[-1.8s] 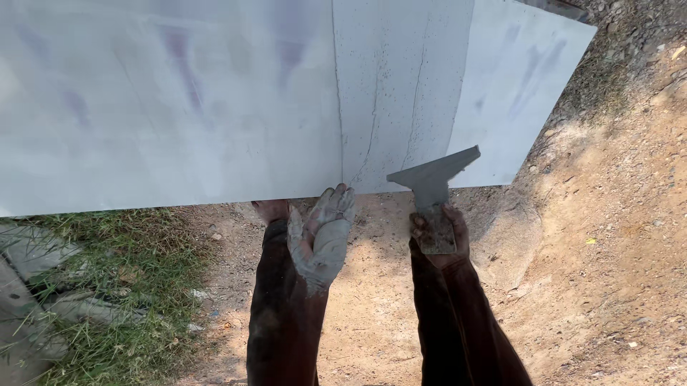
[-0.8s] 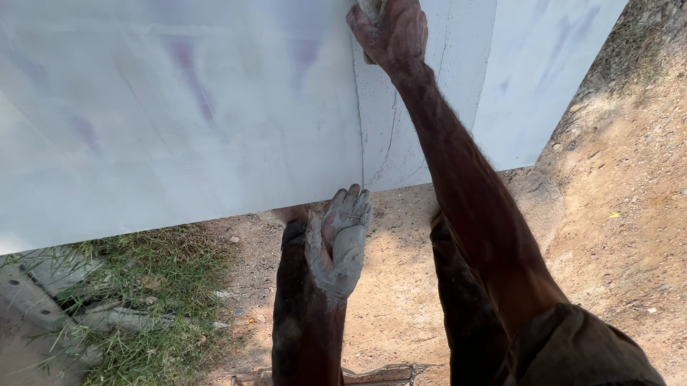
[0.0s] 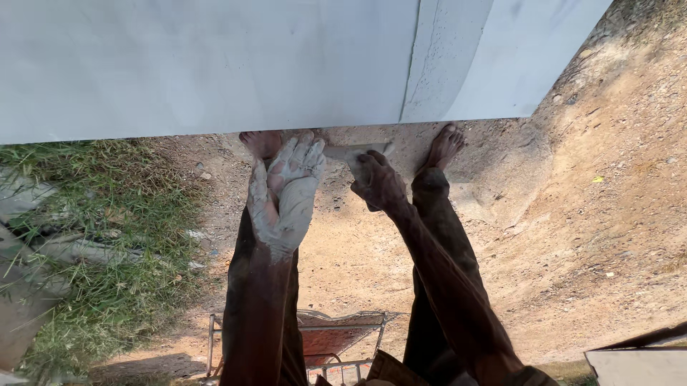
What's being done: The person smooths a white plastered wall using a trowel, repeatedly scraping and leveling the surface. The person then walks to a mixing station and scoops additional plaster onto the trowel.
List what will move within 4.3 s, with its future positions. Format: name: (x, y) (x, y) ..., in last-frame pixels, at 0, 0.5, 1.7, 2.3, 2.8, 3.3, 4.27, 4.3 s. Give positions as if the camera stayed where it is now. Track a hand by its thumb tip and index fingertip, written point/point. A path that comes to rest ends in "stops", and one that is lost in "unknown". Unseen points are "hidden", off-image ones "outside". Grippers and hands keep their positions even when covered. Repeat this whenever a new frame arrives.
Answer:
gray T-shaped plastering trowel: (359, 162) (603, 224) outside hidden hidden (523, 12) (482, 186) (481, 192)
left hand: (258, 172)/(297, 150) (437, 155)/(497, 159) outside (461, 150)/(466, 141) (462, 134)/(472, 128) (465, 145)/(471, 134) (439, 172)/(438, 150) (443, 172)/(444, 150)
right hand: (354, 185)/(356, 154) (638, 266)/(570, 210) outside outside outside (505, 46)/outside (475, 216)/(492, 178) (475, 224)/(491, 185)

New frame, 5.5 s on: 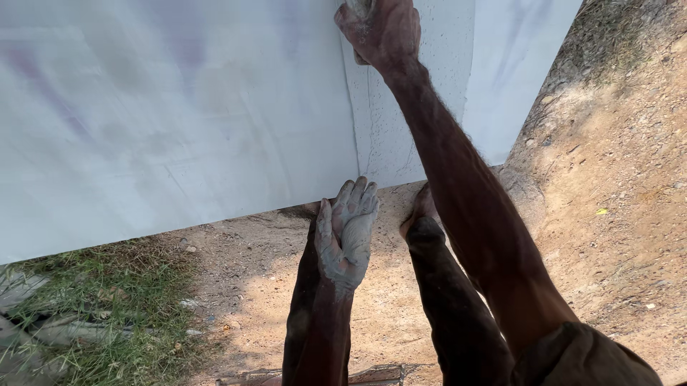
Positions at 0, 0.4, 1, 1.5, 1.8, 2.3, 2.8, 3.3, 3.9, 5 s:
gray T-shaped plastering trowel: (360, 5) (352, 11) (357, 76) (395, 238) (579, 311) (640, 347) outside (664, 385) (617, 122) hidden
left hand: (320, 204)/(352, 178) (314, 201)/(348, 178) (283, 225)/(319, 197) (314, 266)/(326, 235) (421, 221)/(468, 227) (598, 296)/(644, 205) (678, 328)/outside outside (454, 233)/(467, 214) (455, 206)/(465, 191)
right hand: (343, 9)/(359, 17) (337, 10)/(350, 29) (354, 107)/(366, 68) (392, 269)/(392, 236) (623, 355)/(562, 305) outside/(659, 336) outside outside/(670, 369) (614, 157)/(612, 113) unknown

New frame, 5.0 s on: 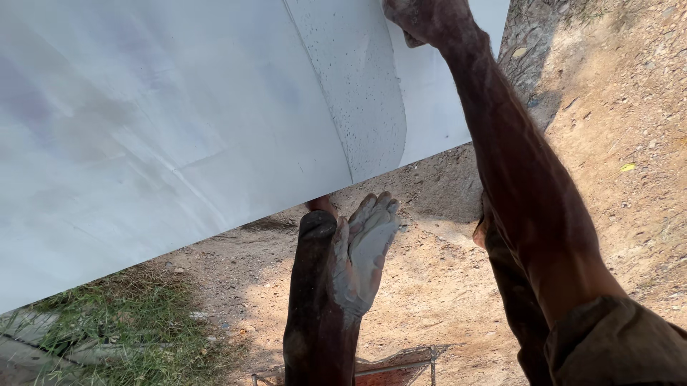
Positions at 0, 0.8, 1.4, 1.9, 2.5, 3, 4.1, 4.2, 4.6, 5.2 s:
gray T-shaped plastering trowel: hidden (403, 181) (469, 279) (544, 73) hidden hidden (429, 206) (433, 237) (407, 287) (160, 12)
left hand: (350, 228)/(373, 202) (338, 234)/(365, 212) (413, 243)/(420, 208) (416, 224)/(414, 197) (386, 212)/(396, 186) (385, 211)/(394, 186) (359, 245)/(348, 212) (360, 235)/(364, 208) (339, 237)/(371, 198) (295, 203)/(326, 175)

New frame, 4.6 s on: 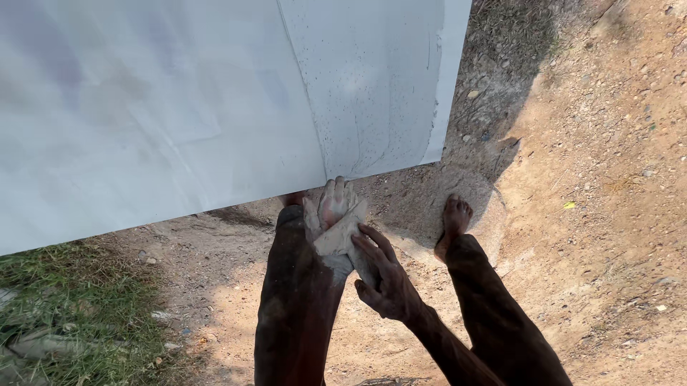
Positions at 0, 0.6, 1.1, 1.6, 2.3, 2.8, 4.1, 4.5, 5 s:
gray T-shaped plastering trowel: (352, 242) (187, 1) outside (483, 14) (348, 48) outside (331, 214) (440, 235) (372, 246)
left hand: (303, 200)/(334, 177) (269, 167)/(298, 151) (263, 156)/(293, 142) (285, 153)/(310, 138) (284, 155)/(321, 140) (252, 151)/(290, 134) (233, 196)/(262, 175) (329, 197)/(374, 187) (299, 200)/(345, 170)
right hand: (358, 278)/(357, 233) (237, 61)/outside (287, 32)/outside (478, 50)/(484, 13) (347, 89)/(358, 53) (279, 20)/outside (330, 229)/(331, 198) (465, 266)/(429, 234) (381, 283)/(376, 237)

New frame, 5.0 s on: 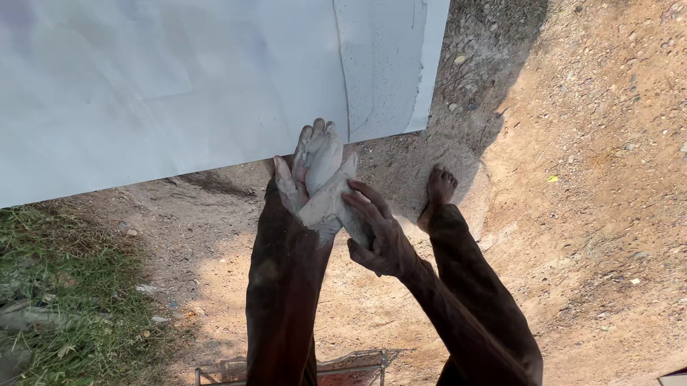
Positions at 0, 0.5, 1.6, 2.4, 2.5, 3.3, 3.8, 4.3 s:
gray T-shaped plastering trowel: (345, 206) (400, 172) (478, 59) (439, 40) (448, 18) outside outside outside
left hand: (267, 157)/(315, 127) (293, 149)/(346, 124) (357, 150)/(361, 131) (371, 139)/(369, 123) (369, 133)/(372, 117) (353, 141)/(354, 126) (355, 130)/(361, 120) (357, 116)/(346, 100)
right hand: (354, 243)/(348, 195) (433, 192)/(397, 175) (480, 98)/(470, 67) (430, 61)/(448, 20) (437, 47)/(456, 3) outside (450, 3)/outside outside

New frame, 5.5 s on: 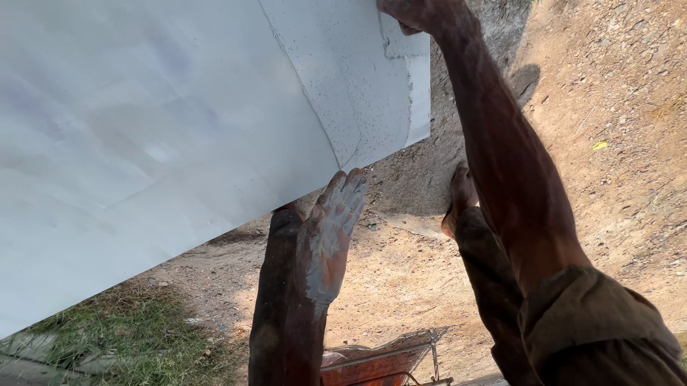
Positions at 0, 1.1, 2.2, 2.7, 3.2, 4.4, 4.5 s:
gray T-shaped plastering trowel: hidden (413, 173) (410, 219) (390, 107) (17, 31) (428, 175) (391, 106)
left hand: (323, 227)/(327, 183) (349, 254)/(342, 215) (237, 238)/(290, 188) (257, 211)/(303, 183) (238, 206)/(276, 175) (263, 211)/(314, 181) (271, 209)/(320, 180)
right hand: (386, 33)/outside (411, 193)/(420, 166) (429, 266)/(398, 232) (385, 155)/(399, 106) (121, 70)/(26, 20) (448, 186)/(428, 168) (398, 137)/(393, 99)

